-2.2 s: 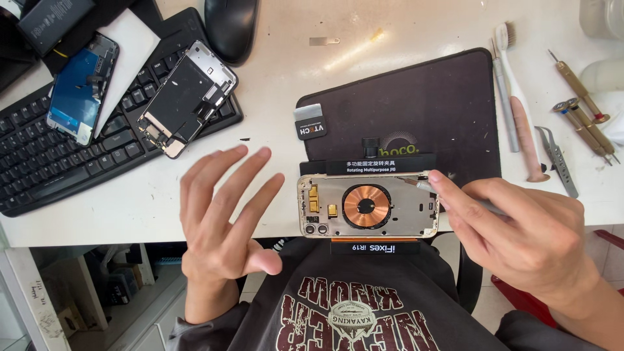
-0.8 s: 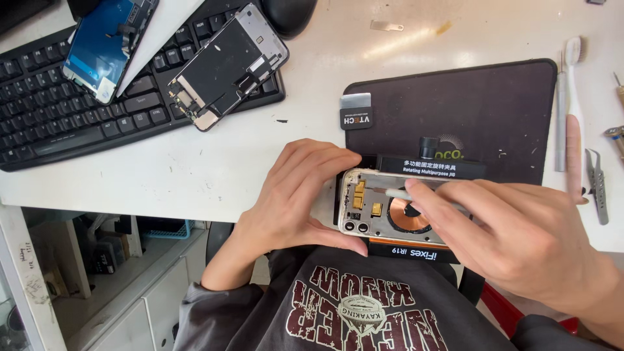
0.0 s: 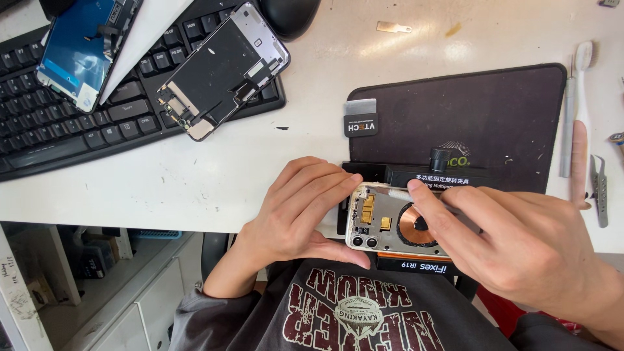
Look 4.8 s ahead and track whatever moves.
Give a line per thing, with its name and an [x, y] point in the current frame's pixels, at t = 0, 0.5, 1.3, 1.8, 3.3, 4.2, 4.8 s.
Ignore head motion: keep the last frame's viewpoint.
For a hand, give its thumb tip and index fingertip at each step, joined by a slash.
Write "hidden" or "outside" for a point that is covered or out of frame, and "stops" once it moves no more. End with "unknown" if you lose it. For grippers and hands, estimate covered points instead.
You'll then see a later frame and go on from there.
silver-handled precision knife: [424, 200] [425, 204] [555, 309] [505, 296] [493, 297] [500, 291] [500, 294]
left hand: [366, 271]/[352, 181] [367, 271]/[351, 180] [463, 298]/[470, 202] [469, 284]/[481, 193] [479, 276]/[478, 193] [472, 279]/[476, 195] [474, 278]/[471, 196]
right hand: [442, 226]/[423, 189] [444, 228]/[422, 190] [523, 267]/[548, 259] [485, 275]/[504, 253] [487, 263]/[494, 252] [487, 257]/[500, 242] [487, 262]/[501, 246]

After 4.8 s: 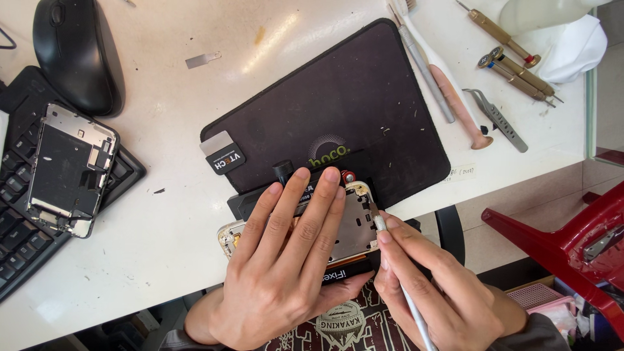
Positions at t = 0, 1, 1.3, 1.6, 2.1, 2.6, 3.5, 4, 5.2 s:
silver-handled precision knife: [402, 283] [393, 274] [412, 276] [420, 280] [406, 278] [414, 278] [400, 269] [424, 296] [400, 312]
left hand: [371, 276]/[335, 197] [371, 274]/[337, 195] [370, 280]/[362, 202] [370, 277]/[356, 203] [372, 274]/[336, 196] [370, 279]/[338, 199] [371, 275]/[340, 196] [371, 281]/[365, 202] [368, 276]/[372, 222]
right hand: [388, 251]/[386, 233] [376, 247]/[378, 232] [398, 250]/[402, 233] [405, 255]/[407, 238] [390, 247]/[391, 233] [394, 246]/[395, 226] [384, 247]/[384, 227] [409, 270]/[409, 253] [387, 288]/[393, 265]

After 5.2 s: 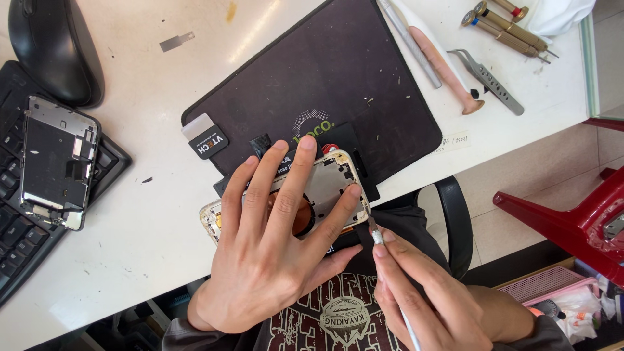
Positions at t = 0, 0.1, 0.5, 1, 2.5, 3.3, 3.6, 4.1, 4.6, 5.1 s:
silver-handled precision knife: [396, 291] [395, 289] [397, 290] [394, 284] [419, 277] [400, 285] [401, 281] [398, 278] [398, 279] [389, 274]
right hand: [382, 267]/[385, 242] [380, 264]/[382, 244] [386, 262]/[388, 244] [379, 259]/[384, 243] [395, 254]/[393, 233] [382, 258]/[383, 244] [385, 254]/[387, 240] [381, 252]/[385, 240] [382, 255]/[384, 242] [375, 257]/[378, 234]

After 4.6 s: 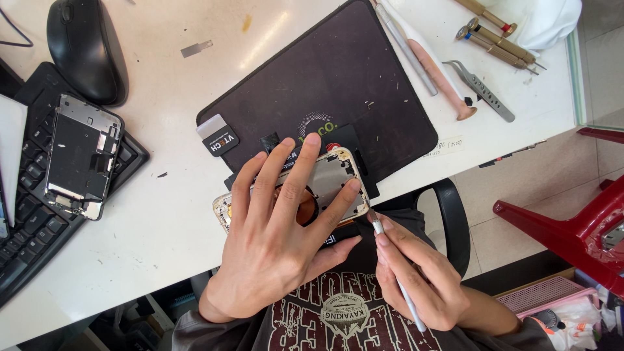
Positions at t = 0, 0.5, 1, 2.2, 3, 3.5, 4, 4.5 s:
silver-handled precision knife: [397, 269] [388, 264] [393, 262] [390, 259] [390, 257] [394, 255] [392, 259] [396, 260]
left hand: [358, 245]/[355, 190] [355, 244]/[353, 190] [356, 243]/[353, 188] [360, 247]/[348, 183] [360, 247]/[347, 181] [361, 245]/[339, 177] [359, 247]/[340, 180] [361, 244]/[337, 176]
right hand: [382, 248]/[384, 234] [375, 248]/[378, 225] [379, 245]/[383, 224] [379, 240]/[382, 222] stops

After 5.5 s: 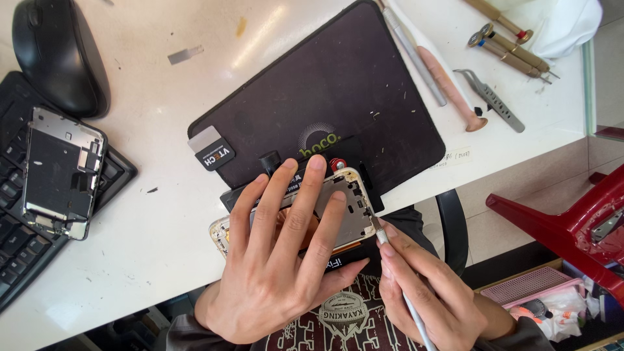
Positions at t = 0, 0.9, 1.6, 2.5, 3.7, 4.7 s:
silver-handled precision knife: [402, 285] [412, 284] [399, 281] [395, 274] [393, 275] [396, 270]
right hand: [386, 259]/[388, 240] [392, 260]/[395, 236] [384, 247]/[387, 226] [377, 251]/[380, 226] [376, 249]/[381, 222] [377, 242]/[379, 209]

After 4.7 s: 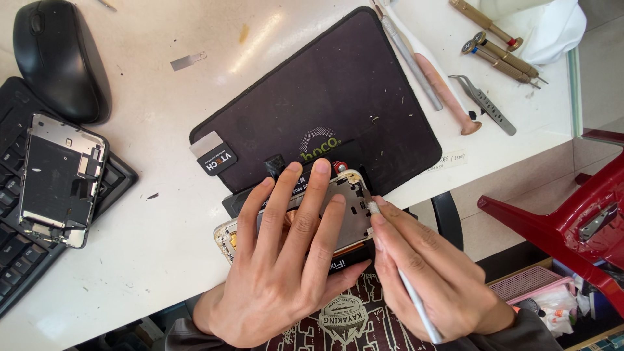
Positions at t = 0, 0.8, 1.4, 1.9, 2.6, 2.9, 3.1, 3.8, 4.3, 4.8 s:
silver-handled precision knife: [402, 269] [415, 258] [418, 256] [437, 250] [446, 274] [450, 277] [441, 268] [475, 187] [474, 202] [467, 193]
left hand: [364, 265]/[333, 198] [364, 266]/[326, 193] [372, 248]/[349, 179] [350, 228]/[357, 198] [349, 266]/[353, 235] [346, 266]/[358, 239] [350, 263]/[358, 243] [353, 259]/[357, 235] stops
right hand: [383, 242]/[385, 210] [390, 237]/[385, 209] [394, 235]/[400, 213] [410, 232]/[433, 216] [410, 249]/[416, 232] [417, 253]/[418, 241] [408, 254]/[409, 243] [428, 198]/[556, 128] [417, 202]/[558, 144] [415, 201]/[511, 155]

